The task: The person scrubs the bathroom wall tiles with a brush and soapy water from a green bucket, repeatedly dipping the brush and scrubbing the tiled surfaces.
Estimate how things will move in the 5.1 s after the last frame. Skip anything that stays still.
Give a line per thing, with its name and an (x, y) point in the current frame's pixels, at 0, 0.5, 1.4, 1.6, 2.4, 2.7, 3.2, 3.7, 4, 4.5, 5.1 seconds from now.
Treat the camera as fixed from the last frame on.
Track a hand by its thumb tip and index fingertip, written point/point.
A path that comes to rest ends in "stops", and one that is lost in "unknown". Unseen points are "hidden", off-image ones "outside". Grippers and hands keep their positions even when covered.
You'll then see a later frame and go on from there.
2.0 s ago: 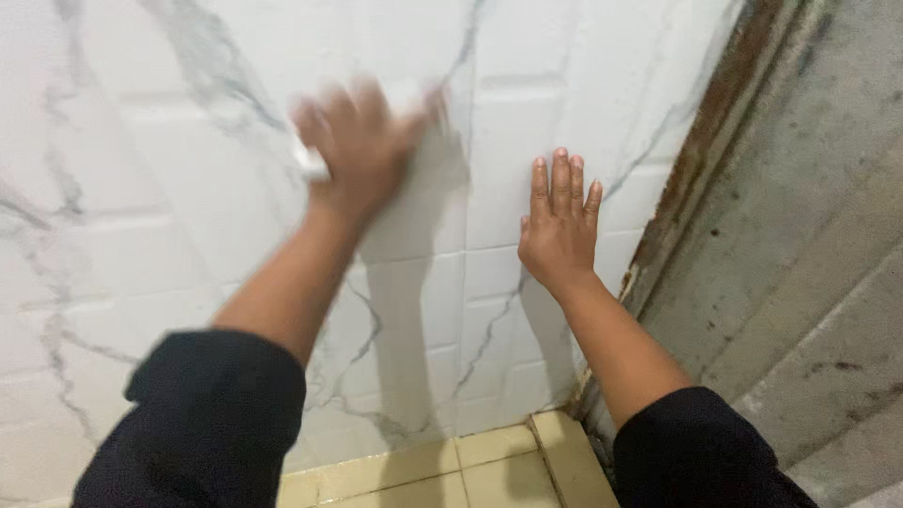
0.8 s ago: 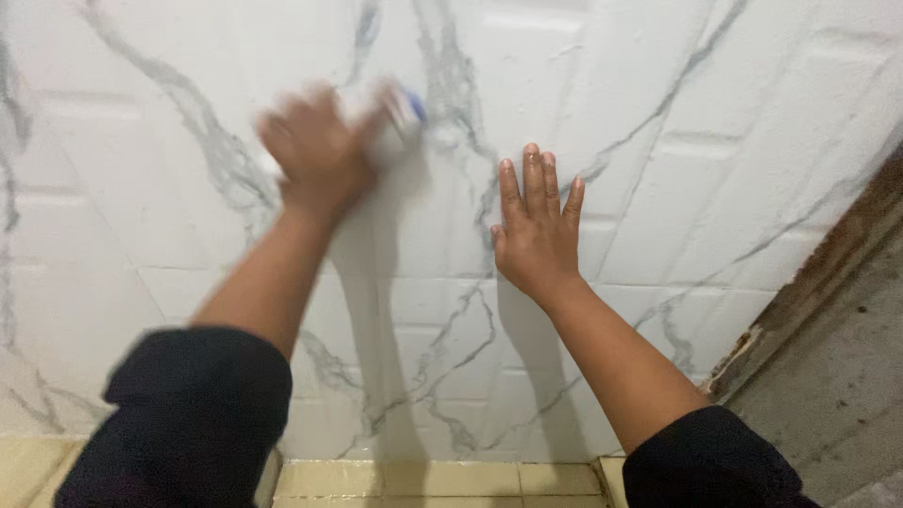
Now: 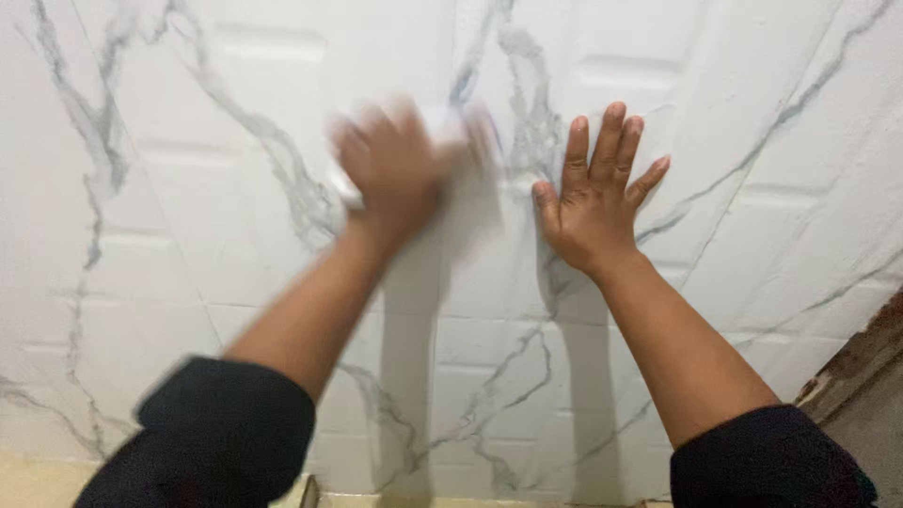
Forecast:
white scrub brush with blue bristles: (415, 152) (180, 96) (432, 244) (378, 52) (462, 222) (487, 214) (487, 310) (465, 69) (533, 299) (558, 184) (592, 221)
left hand: (437, 138)/(442, 115) (262, 61)/(184, 47) (465, 245)/(479, 247) (422, 67)/(407, 13) (485, 209)/(475, 183) (522, 223)/(550, 200) (507, 307)/(545, 302) (530, 87)/(537, 39) (561, 304)/(601, 303) (582, 179)/(621, 153) (607, 238)/(650, 215)
right hand: (541, 180)/(581, 117) (542, 181)/(582, 121) (535, 228)/(565, 144) (550, 284)/(579, 164) (548, 287)/(579, 165) (551, 288)/(580, 165) (551, 286)/(582, 164) (572, 280)/(619, 167) (611, 266)/(665, 168) (619, 275)/(687, 187) (639, 297)/(706, 203)

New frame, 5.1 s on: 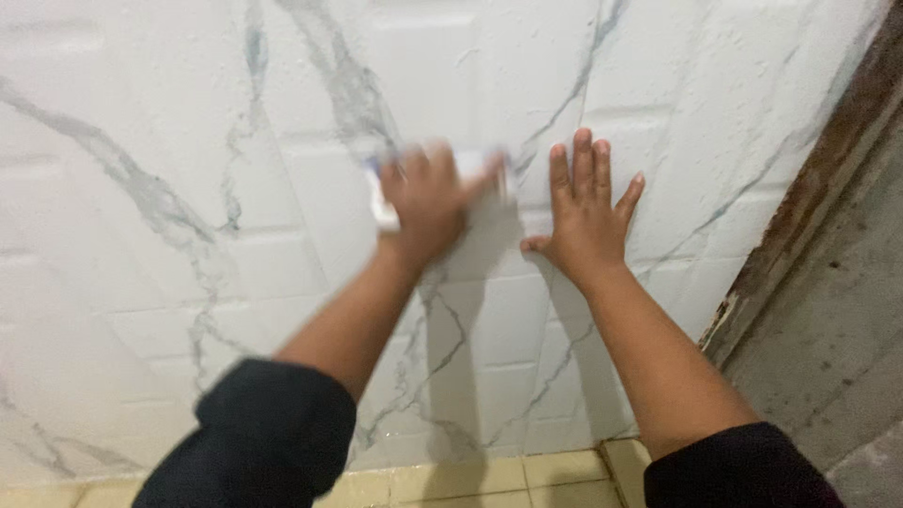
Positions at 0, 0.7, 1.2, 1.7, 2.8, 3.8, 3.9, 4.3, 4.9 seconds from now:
white scrub brush with blue bristles: (440, 181) (488, 206) (419, 35) (385, 237) (290, 295) (7, 397) outside outside outside
left hand: (461, 196)/(494, 166) (502, 213)/(541, 188) (495, 42)/(508, 1) (405, 231)/(393, 216) (308, 275)/(313, 258) (47, 370)/outside outside outside outside
right hand: (523, 249)/(557, 145) (558, 254)/(602, 163) (581, 257)/(619, 194) (585, 278)/(606, 217) (369, 282)/(364, 219) (201, 364)/(180, 312) (160, 386)/(138, 335) outside outside

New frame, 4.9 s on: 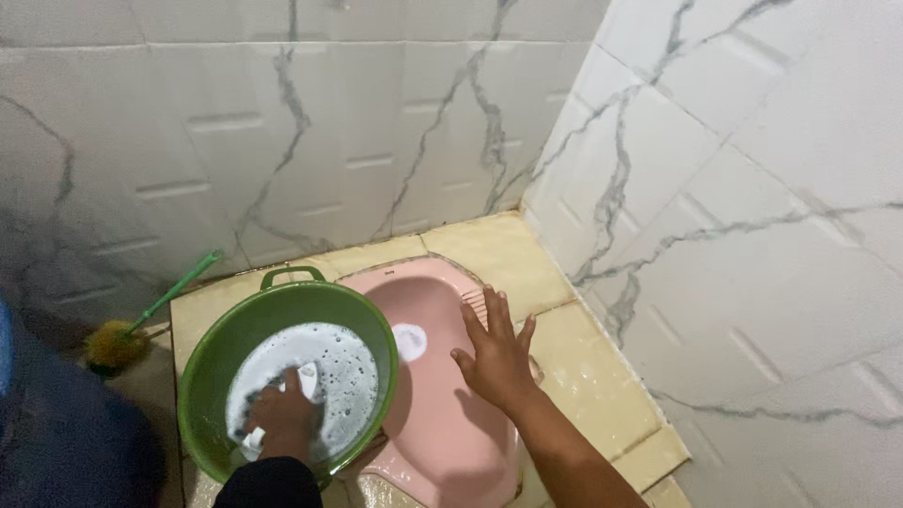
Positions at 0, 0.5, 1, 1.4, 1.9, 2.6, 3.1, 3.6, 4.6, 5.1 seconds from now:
white scrub brush with blue bristles: (285, 404) (290, 398) (296, 393) (291, 394) (305, 360) (203, 178) hidden hidden outside outside
left hand: (315, 395)/(291, 370) (303, 401)/(299, 366) (327, 392)/(303, 365) (324, 390)/(295, 359) (350, 349)/(302, 318) (392, 131)/(202, 2) unknown
right hand: (456, 355)/(465, 307) (373, 391)/(396, 366) (382, 392)/(401, 358) (420, 349)/(437, 305) (441, 309)/(441, 262) (456, 71)/outside outside outside unknown

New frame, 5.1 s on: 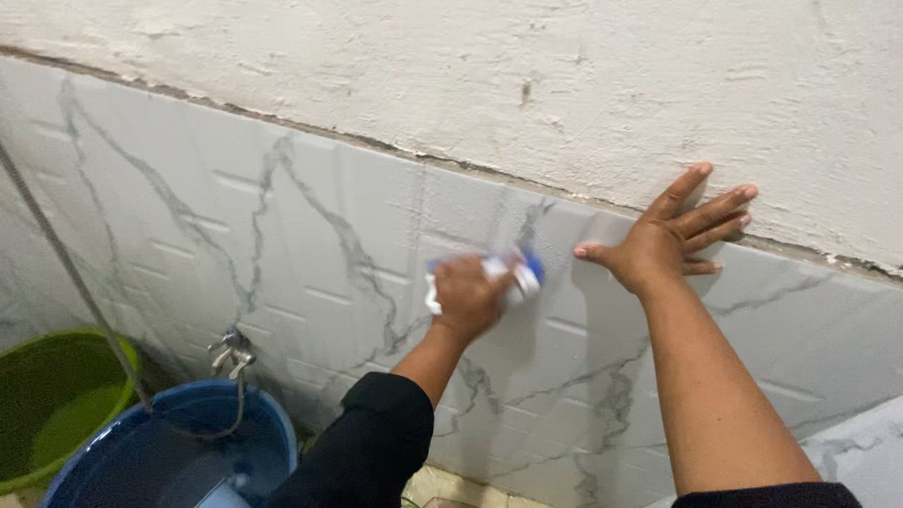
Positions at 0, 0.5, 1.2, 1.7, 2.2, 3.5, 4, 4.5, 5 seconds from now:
white scrub brush with blue bristles: (485, 278) (509, 262) (467, 237) (456, 223) (448, 238) (345, 196) (308, 175) (335, 189) (351, 236)
left hand: (495, 269)/(493, 249) (515, 258)/(532, 239) (489, 238)/(473, 210) (485, 223)/(456, 198) (478, 233)/(461, 214) (378, 183)/(317, 161) (336, 168)/(289, 147) (350, 184)/(327, 167) (365, 224)/(361, 216)
right hand: (573, 240)/(709, 167) (574, 240)/(714, 164) (585, 242)/(709, 171) (589, 241)/(711, 168) (592, 241)/(707, 171) (475, 255)/(491, 165) (448, 267)/(470, 165) stops

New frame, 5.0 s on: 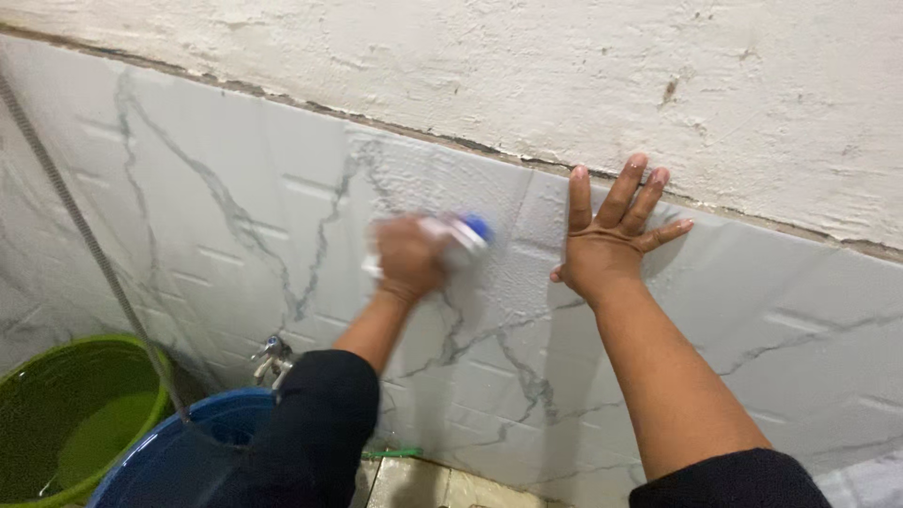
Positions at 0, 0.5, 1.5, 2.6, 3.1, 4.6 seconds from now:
white scrub brush with blue bristles: (435, 246) (437, 299) (507, 244) (727, 306) (758, 307) (772, 312)
left hand: (449, 233)/(446, 224) (456, 288)/(463, 265) (520, 241)/(530, 208) (732, 300)/(764, 276) (767, 299)/(790, 270) (777, 307)/(775, 286)
right hand: (544, 277)/(581, 168) (545, 277)/(582, 167) (555, 275)/(584, 178) (774, 316)/(872, 220) (774, 311)/(857, 228) (839, 346)/(901, 256)

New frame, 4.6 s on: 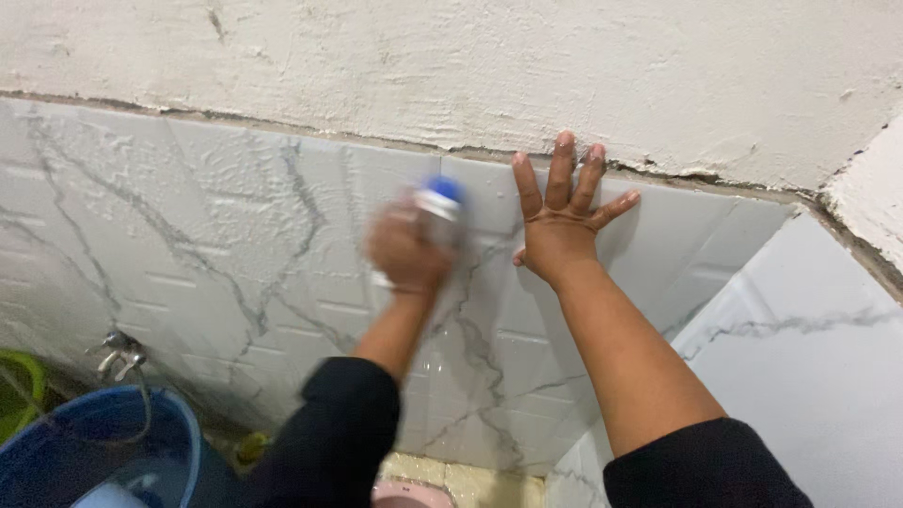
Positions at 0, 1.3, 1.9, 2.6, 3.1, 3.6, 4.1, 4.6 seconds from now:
white scrub brush with blue bristles: (426, 226) (545, 252) (449, 202) (476, 252) (471, 255) (467, 331) (427, 310) (430, 246)
left hand: (436, 221)/(417, 199) (559, 235)/(572, 211) (471, 205)/(443, 169) (484, 251)/(513, 235) (483, 257)/(509, 246) (494, 332)/(513, 329) (439, 304)/(460, 297) (436, 246)/(437, 225)
right hand: (516, 253)/(517, 156) (613, 274)/(625, 181) (610, 283)/(626, 184) (607, 285)/(637, 174) stops

